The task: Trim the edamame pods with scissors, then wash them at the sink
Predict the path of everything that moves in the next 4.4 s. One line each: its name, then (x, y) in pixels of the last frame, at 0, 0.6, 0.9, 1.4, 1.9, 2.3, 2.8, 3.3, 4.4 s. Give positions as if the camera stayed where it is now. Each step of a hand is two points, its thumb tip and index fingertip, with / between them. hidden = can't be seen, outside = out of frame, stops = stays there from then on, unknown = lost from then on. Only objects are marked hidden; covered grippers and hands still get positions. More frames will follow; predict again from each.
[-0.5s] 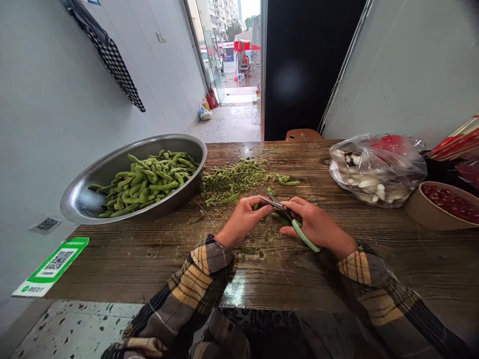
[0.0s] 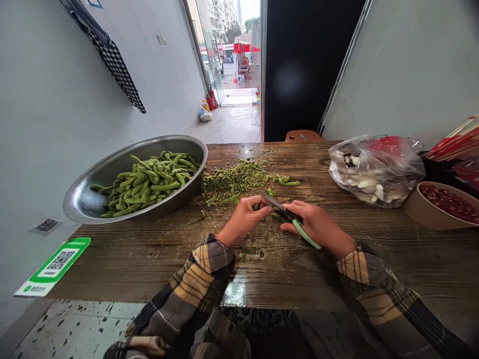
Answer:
scissors with mint-green handles: (290, 216) (293, 210) (293, 210) (291, 214) (291, 215) (292, 216) (296, 214) (306, 206) (299, 208)
handful of green edamame pods: (260, 206) (261, 198) (263, 197) (263, 202) (263, 203) (263, 202) (265, 201) (253, 204) (266, 198)
left hand: (275, 208)/(274, 211) (265, 200)/(260, 198) (266, 200)/(261, 198) (274, 205)/(268, 204) (273, 205)/(268, 203) (271, 204)/(266, 203) (272, 204)/(267, 202) (258, 194)/(254, 196) (271, 203)/(269, 200)
right hand: (281, 227)/(279, 212) (283, 223)/(281, 202) (283, 223)/(282, 201) (281, 228)/(278, 204) (280, 224)/(278, 207) (280, 229)/(278, 209) (283, 223)/(283, 207) (290, 208)/(290, 195) (287, 217)/(286, 197)

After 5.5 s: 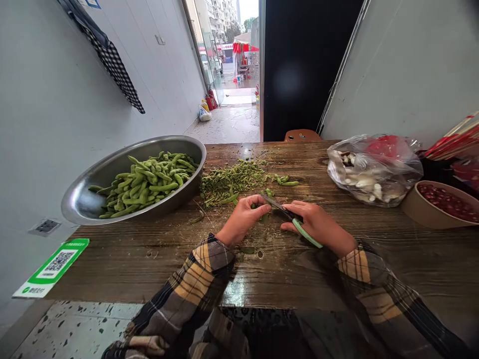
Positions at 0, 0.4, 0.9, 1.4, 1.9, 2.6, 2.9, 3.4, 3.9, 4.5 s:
scissors with mint-green handles: (290, 216) (294, 211) (295, 211) (295, 215) (313, 195) (292, 178) (285, 175) (300, 192) (299, 200) (289, 209)
handful of green edamame pods: (260, 204) (261, 195) (265, 199) (260, 198) (248, 202) (243, 207) (242, 208) (247, 211) (263, 213) (257, 200)
green edamame pod: (290, 183) (290, 183) (290, 183) (290, 183) (290, 183) (282, 181) (279, 179) (284, 208) (284, 208) hidden
left hand: (274, 206)/(271, 210) (261, 196)/(257, 196) (267, 201)/(262, 201) (263, 196)/(261, 197) (250, 192)/(249, 195) (251, 196)/(246, 195) (250, 196)/(245, 195) (258, 200)/(257, 199) (269, 216)/(269, 216) (264, 198)/(264, 198)
right hand: (281, 226)/(278, 212) (283, 221)/(282, 202) (282, 220)/(281, 204) (282, 222)/(280, 207) (303, 198)/(306, 188) (286, 182)/(286, 171) (277, 179)/(277, 167) (287, 196)/(286, 182) (288, 200)/(284, 187) (277, 220)/(275, 199)

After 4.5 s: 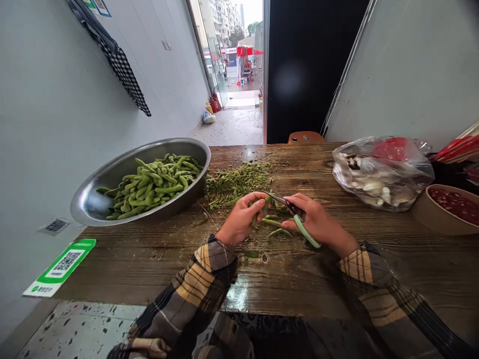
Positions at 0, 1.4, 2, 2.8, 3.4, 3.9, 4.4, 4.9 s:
handful of green edamame pods: (262, 202) (262, 199) (263, 202) (269, 219) (262, 204) (262, 208) (252, 197) (255, 202)
left hand: (269, 201)/(269, 200) (263, 198)/(257, 198) (269, 201)/(263, 202) (272, 225)/(275, 225) (272, 207)/(272, 206) (274, 210)/(276, 209) (263, 199)/(261, 199) (262, 198)/(259, 197)

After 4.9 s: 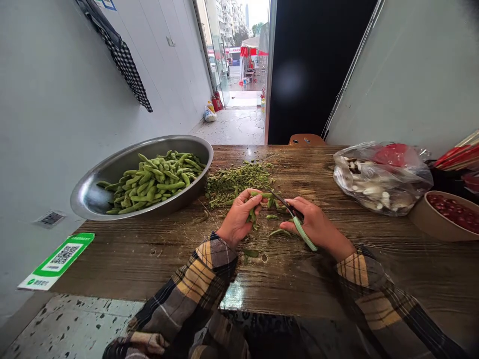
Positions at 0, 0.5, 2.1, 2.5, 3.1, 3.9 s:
scissors with mint-green handles: (293, 214) (294, 215) (312, 198) (305, 204) (297, 212) (292, 220)
handful of green edamame pods: (257, 201) (262, 202) (272, 193) (270, 194) (264, 196) (267, 210)
left hand: (264, 198)/(261, 197) (269, 201)/(267, 200) (275, 195)/(273, 196) unknown
right hand: (280, 225)/(281, 205) (280, 223)/(281, 205) (300, 197)/(299, 186) (292, 205)/(292, 193) (285, 222)/(285, 203) (282, 230)/(280, 209)

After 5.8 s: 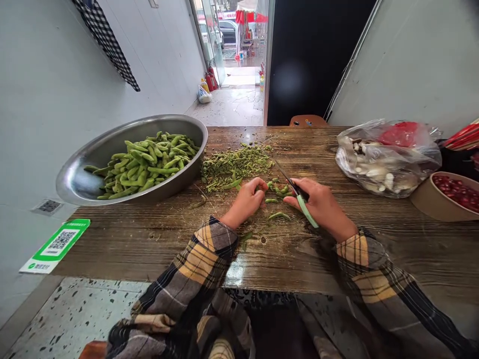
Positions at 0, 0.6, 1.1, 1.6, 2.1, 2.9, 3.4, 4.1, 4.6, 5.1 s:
scissors with mint-green handles: (298, 193) (295, 194) (292, 199) (295, 195) (288, 200) (296, 193) (295, 193) (292, 200) stops
handful of green edamame pods: (261, 189) (259, 189) (262, 189) (255, 183) (260, 188) (263, 187) (265, 180) (261, 188) (259, 181) (265, 185)
left hand: (262, 193)/(267, 191) (269, 190)/(265, 191) (276, 191)/(271, 192) (266, 184)/(261, 184) (271, 186)/(266, 187) (268, 191)/(265, 191) (268, 185)/(263, 187) (275, 190)/(275, 191) (265, 181)/(261, 182) (274, 186)/(269, 187)
right hand: (285, 198)/(286, 183) (282, 203)/(283, 184) (280, 208)/(279, 190) (281, 203)/(282, 187) (277, 210)/(276, 189) (283, 198)/(284, 183) (282, 203)/(283, 183) (281, 208)/(279, 191) stops

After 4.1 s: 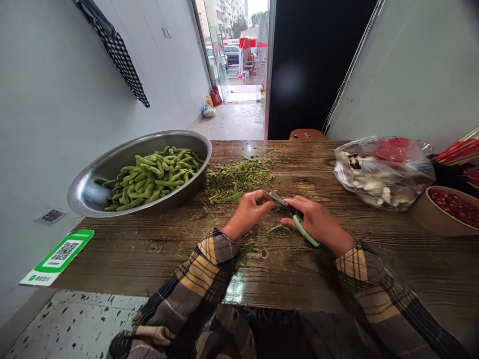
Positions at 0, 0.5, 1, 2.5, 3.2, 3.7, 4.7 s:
handful of green edamame pods: (263, 200) (261, 194) (266, 198) (263, 196) (264, 201) (258, 198) (254, 193)
left hand: (277, 203)/(276, 204) (267, 195)/(263, 195) (275, 199)/(270, 200) (272, 196)/(269, 197) (280, 203)/(280, 204) (267, 193)/(263, 193) (265, 191)/(257, 193)
right hand: (282, 221)/(280, 203) (283, 218)/(283, 201) (282, 219)/(282, 201) (285, 214)/(286, 195) (283, 223)/(282, 201) stops

